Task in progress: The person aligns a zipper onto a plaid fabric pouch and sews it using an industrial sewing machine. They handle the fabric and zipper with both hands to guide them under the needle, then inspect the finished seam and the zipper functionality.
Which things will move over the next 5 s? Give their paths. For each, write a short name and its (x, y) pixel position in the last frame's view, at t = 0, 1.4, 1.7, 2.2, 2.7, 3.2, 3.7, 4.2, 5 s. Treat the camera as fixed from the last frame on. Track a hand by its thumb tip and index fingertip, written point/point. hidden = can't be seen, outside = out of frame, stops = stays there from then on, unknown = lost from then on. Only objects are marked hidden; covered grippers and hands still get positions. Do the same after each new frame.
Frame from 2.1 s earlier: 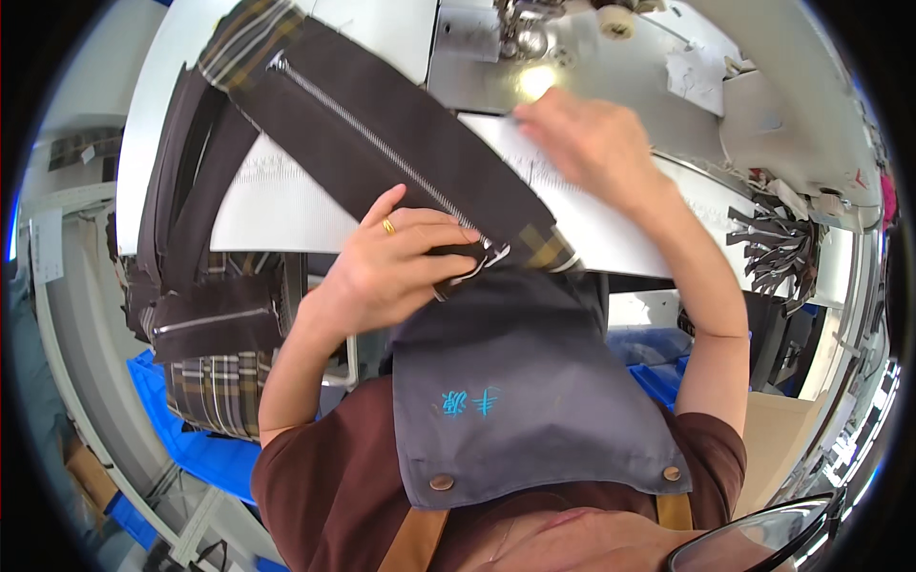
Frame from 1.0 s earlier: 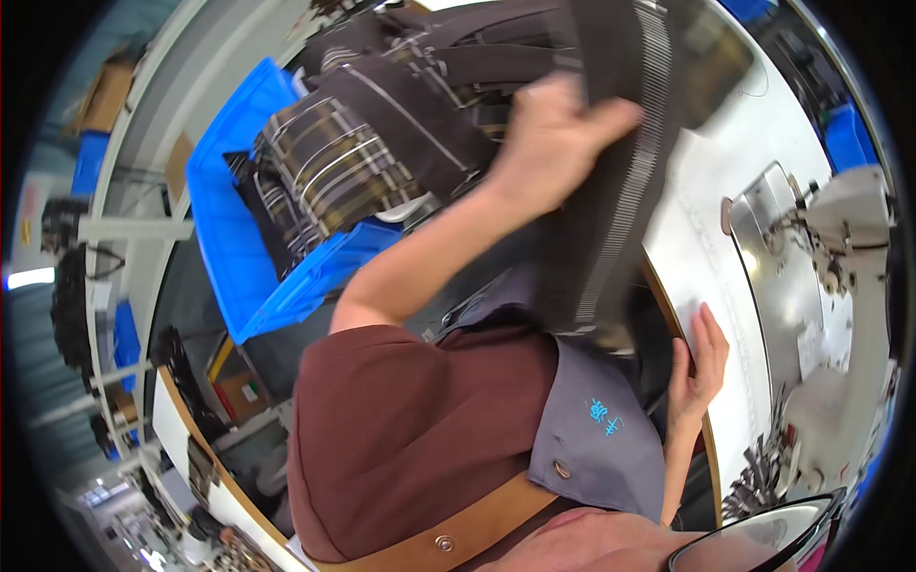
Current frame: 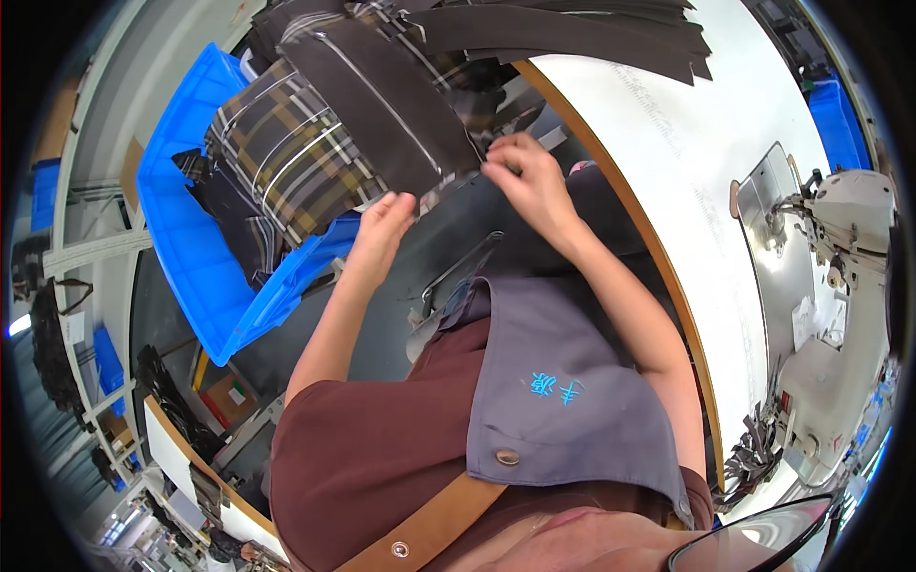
plaid zippered pouch panel with dark lining: (384, 107) (658, 280) (657, 281) (659, 280) (706, 209) (709, 217) (730, 251) stops
left hand: (397, 197)/(413, 192) (586, 203)/(566, 214) (587, 206)/(564, 215) (615, 173)/(634, 192) (700, 96)/(713, 96) (702, 97)/(712, 99) (730, 242)/(739, 217) (725, 302)/(713, 298) (721, 300)/(711, 300)
right hand: (487, 168)/(491, 164) (704, 362)/(710, 360) (704, 366)/(711, 357) (719, 348)/(725, 333) (728, 332)/(717, 324) (728, 333)/(718, 323) (712, 331)/(711, 323) (718, 323)/(708, 322) (712, 324)/(703, 319)

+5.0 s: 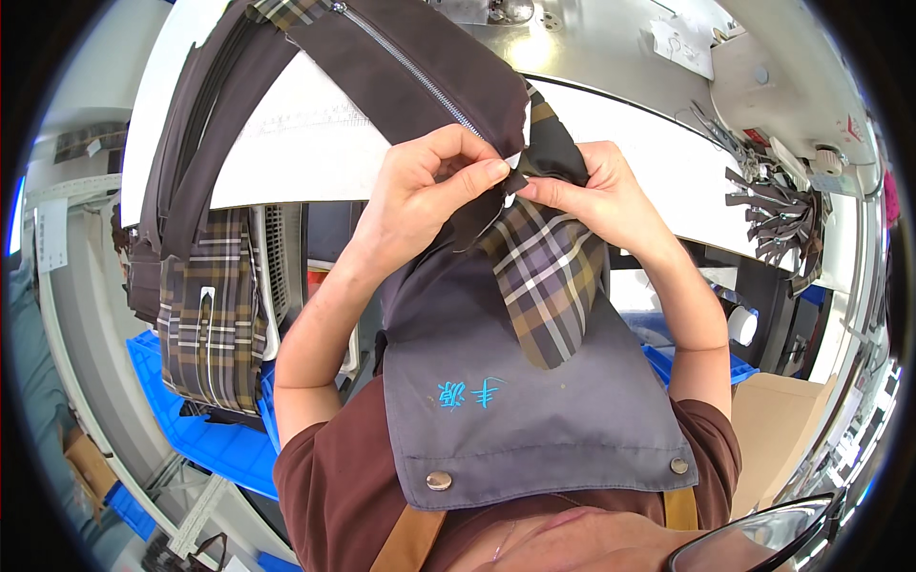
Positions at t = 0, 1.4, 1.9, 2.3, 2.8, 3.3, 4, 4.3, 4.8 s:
plaid zippered pouch panel with dark lining: (447, 114) (453, 114) (450, 113) (441, 105) (431, 99) (485, 138) (506, 151) (507, 152) (484, 128)
left hand: (496, 167)/(495, 175) (490, 197)/(484, 187) (501, 193)/(498, 184) (494, 175)/(494, 179) (502, 191)/(494, 187) (361, 73)/(388, 52) (350, 78)/(369, 57) (327, 78)/(374, 54) (233, 114)/(265, 77)
right hand: (522, 192)/(517, 193) (525, 198)/(518, 193) (527, 188)/(515, 180) (519, 196)/(507, 185) (534, 200)/(523, 189) (612, 261)/(607, 225) (657, 269)/(649, 260) (654, 266)/(650, 254) (634, 198)/(627, 193)

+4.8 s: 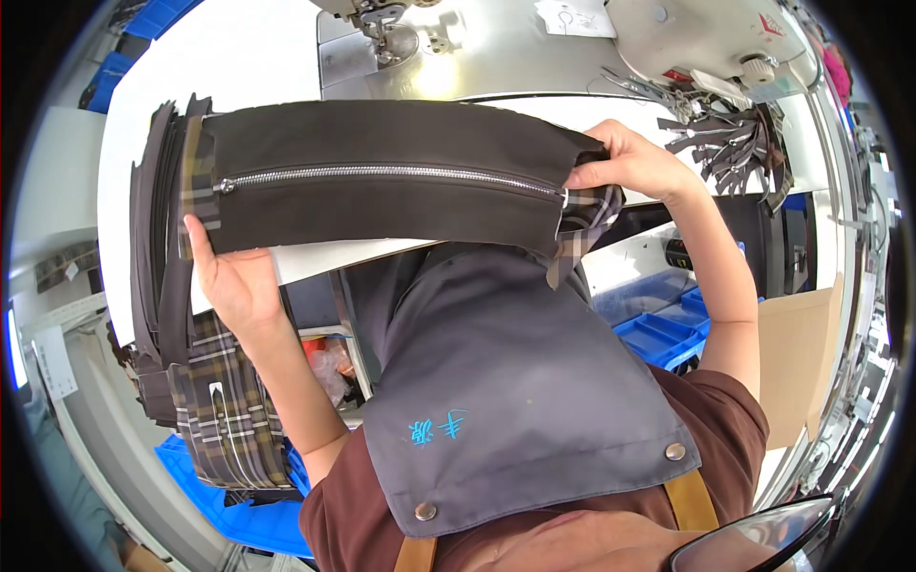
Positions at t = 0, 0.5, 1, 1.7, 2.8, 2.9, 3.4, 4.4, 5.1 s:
plaid zippered pouch panel with dark lining: (401, 174) (402, 179) (443, 186) (467, 172) (432, 211) (431, 212) (434, 217) (435, 246) (436, 243)
left hand: (183, 229)/(200, 189) (177, 232)/(190, 197) (481, 191)/(480, 85) (476, 140)/(478, 117) (446, 224)/(437, 199) (447, 226)/(438, 202) (436, 252)/(419, 225) (395, 317)/(401, 322) (397, 282)/(392, 287)
right hand: (568, 186)/(561, 182) (560, 183)/(545, 179) (566, 192)/(556, 189) (511, 127)/(499, 93) (480, 238)/(459, 154) (478, 245)/(457, 156) (466, 255)/(448, 217) (476, 270)/(442, 253) (458, 262)/(435, 243)

